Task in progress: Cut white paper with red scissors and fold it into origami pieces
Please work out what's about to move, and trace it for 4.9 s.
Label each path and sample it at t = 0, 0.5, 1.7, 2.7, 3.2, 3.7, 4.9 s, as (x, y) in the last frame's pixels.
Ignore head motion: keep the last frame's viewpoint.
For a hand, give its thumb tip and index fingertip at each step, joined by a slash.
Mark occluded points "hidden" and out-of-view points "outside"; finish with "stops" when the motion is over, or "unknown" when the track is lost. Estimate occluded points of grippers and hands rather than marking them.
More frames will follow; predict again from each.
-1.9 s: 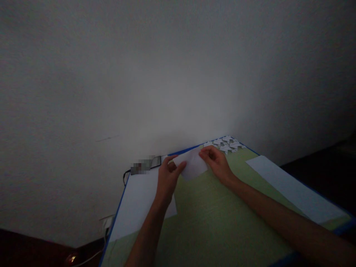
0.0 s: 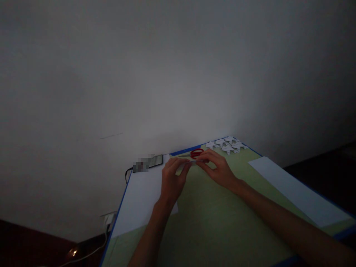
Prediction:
small folded white paper: (192, 162) (195, 167) (196, 174) (194, 176) (195, 174) (194, 168) (196, 172)
right hand: (198, 163)/(196, 162) (195, 165)/(195, 164) (197, 163)/(201, 161) (195, 169)/(191, 167) (195, 165)/(194, 169) (198, 159)/(202, 168) (201, 153)/(201, 158)

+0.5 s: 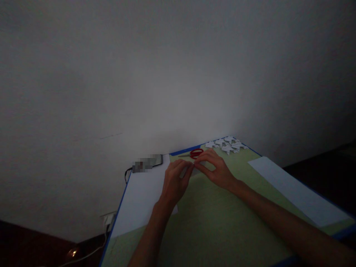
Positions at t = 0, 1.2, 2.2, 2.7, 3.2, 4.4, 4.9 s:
small folded white paper: (195, 168) (196, 175) (195, 176) (195, 174) (195, 169) (196, 172) (197, 169)
right hand: (195, 165)/(196, 165) (197, 164)/(202, 162) (195, 169)/(191, 167) (196, 166)/(194, 169) (198, 159)/(202, 168) (201, 153)/(201, 158) (199, 155)/(203, 162)

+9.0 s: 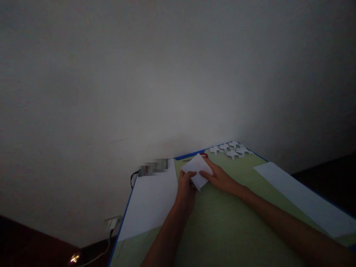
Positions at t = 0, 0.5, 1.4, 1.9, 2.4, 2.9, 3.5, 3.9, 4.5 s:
small folded white paper: (198, 170) (196, 172) (198, 170) (194, 178) (194, 178) (194, 179) (194, 179) (193, 180) (188, 184)
right hand: (201, 172)/(198, 156) (203, 176)/(196, 157) (204, 173)/(197, 158) (199, 180)/(189, 167) (199, 181)/(190, 170) (202, 183)/(191, 177) (200, 187)/(190, 177) (199, 181)/(194, 178) (201, 176)/(198, 179)

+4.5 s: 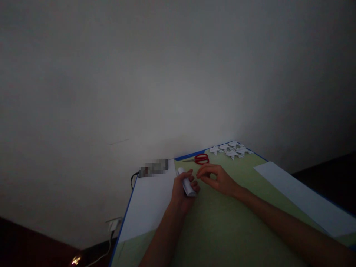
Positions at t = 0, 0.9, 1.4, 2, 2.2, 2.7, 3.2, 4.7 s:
small folded white paper: (187, 185) (192, 187) (193, 188) (192, 175) (195, 171) (198, 165) stops
right hand: (200, 177)/(198, 180) (197, 207)/(188, 168) (198, 207)/(187, 170) (195, 185)/(192, 176) (199, 174)/(196, 171) (204, 169)/(202, 159) (201, 170)/(199, 168) (204, 166)/(199, 160)

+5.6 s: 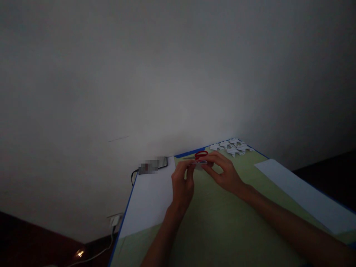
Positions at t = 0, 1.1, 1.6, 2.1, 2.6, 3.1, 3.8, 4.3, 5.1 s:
small folded white paper: (199, 164) (198, 165) (198, 163) (200, 164) (199, 167) (200, 168) (199, 172) (197, 170) (200, 163)
left hand: (193, 165)/(196, 164) (193, 165)/(195, 166) (192, 163)/(193, 164) (196, 164)/(195, 163) (195, 164)/(195, 160) (195, 166)/(196, 165) (192, 168)/(195, 171) (189, 166)/(191, 168) (193, 166)/(195, 165)
right hand: (203, 165)/(199, 160) (206, 163)/(201, 161) (201, 166)/(200, 163) (201, 165)/(197, 161) (201, 167)/(197, 162) (201, 166)/(199, 164) (199, 169)/(197, 169) (201, 168)/(202, 167) (203, 164)/(206, 160)

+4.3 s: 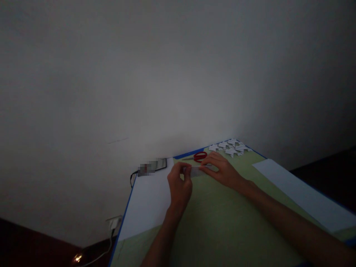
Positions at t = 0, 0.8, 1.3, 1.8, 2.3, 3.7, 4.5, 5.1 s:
small folded white paper: (196, 171) (199, 163) (199, 164) (199, 163) (200, 164) (198, 170) (198, 176) (198, 180)
left hand: (188, 167)/(191, 169) (192, 167)/(195, 166) (193, 167)/(196, 160) (193, 167)/(195, 163) (195, 167)/(197, 164) (193, 167)/(196, 164) (193, 167)/(194, 170) (187, 167)/(190, 167)
right hand: (200, 169)/(201, 168) (202, 164)/(205, 161) (203, 165)/(201, 160) (204, 165)/(202, 160) (205, 164)/(204, 162) (202, 167)/(200, 163) (201, 165)/(202, 166) (198, 166)/(199, 170)

